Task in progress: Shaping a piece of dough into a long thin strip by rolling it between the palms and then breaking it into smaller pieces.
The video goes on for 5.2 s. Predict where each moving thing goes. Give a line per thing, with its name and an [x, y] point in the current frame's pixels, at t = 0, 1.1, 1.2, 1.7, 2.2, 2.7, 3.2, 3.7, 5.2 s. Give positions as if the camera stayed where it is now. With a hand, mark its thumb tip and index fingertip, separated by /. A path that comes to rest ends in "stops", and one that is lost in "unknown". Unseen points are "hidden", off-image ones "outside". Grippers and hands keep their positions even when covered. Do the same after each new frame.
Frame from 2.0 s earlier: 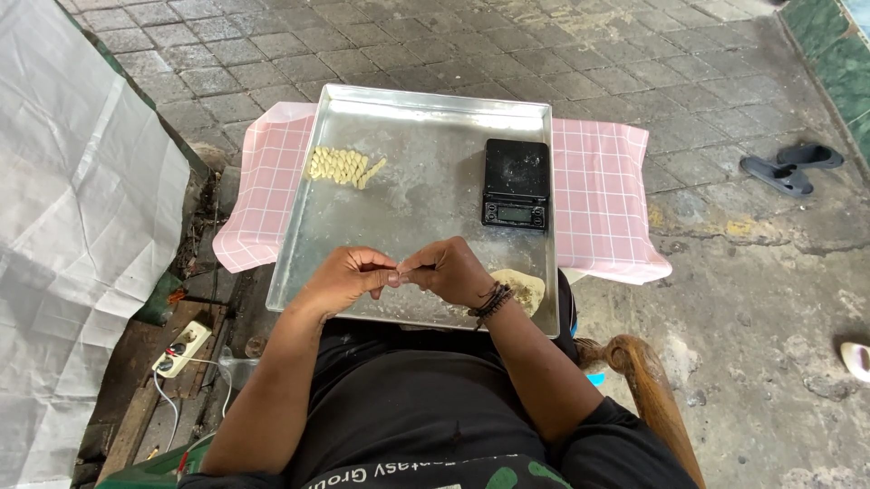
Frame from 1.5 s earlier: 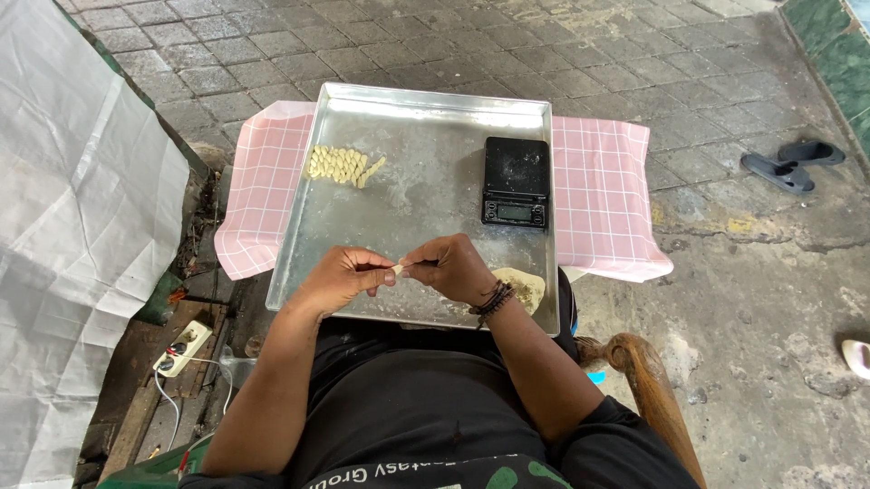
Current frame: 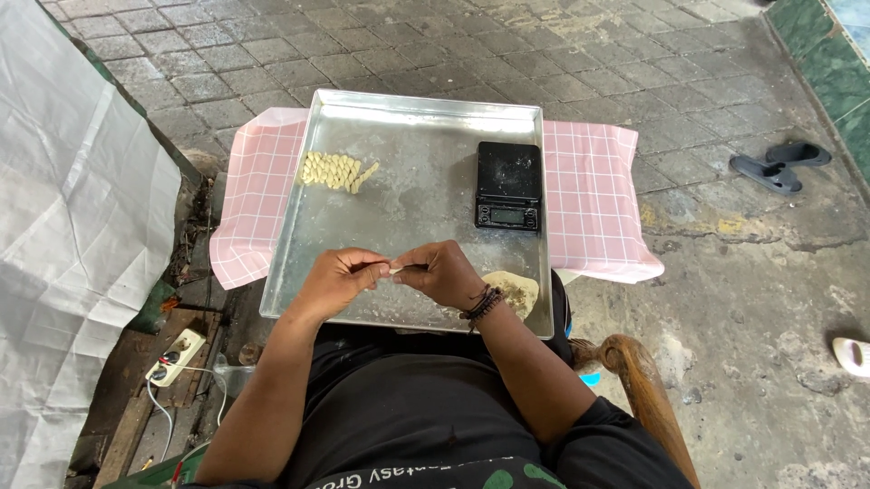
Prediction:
left hand: [389, 270]/[389, 258] [391, 282]/[392, 274] [397, 286]/[397, 276] [393, 278]/[396, 272] [386, 279]/[389, 274] [401, 285]/[403, 275] [401, 277]/[403, 273] [402, 278]/[401, 272] [395, 276]/[398, 275]

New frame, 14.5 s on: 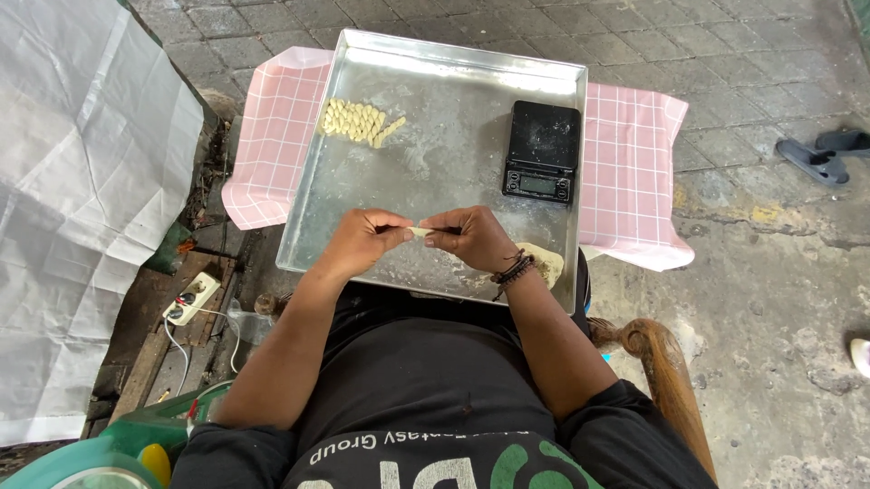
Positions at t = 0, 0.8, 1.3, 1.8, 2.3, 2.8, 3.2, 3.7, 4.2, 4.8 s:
left hand: [412, 234]/[412, 221] [418, 238]/[419, 228] [413, 236]/[419, 228] [413, 242]/[421, 234] stops

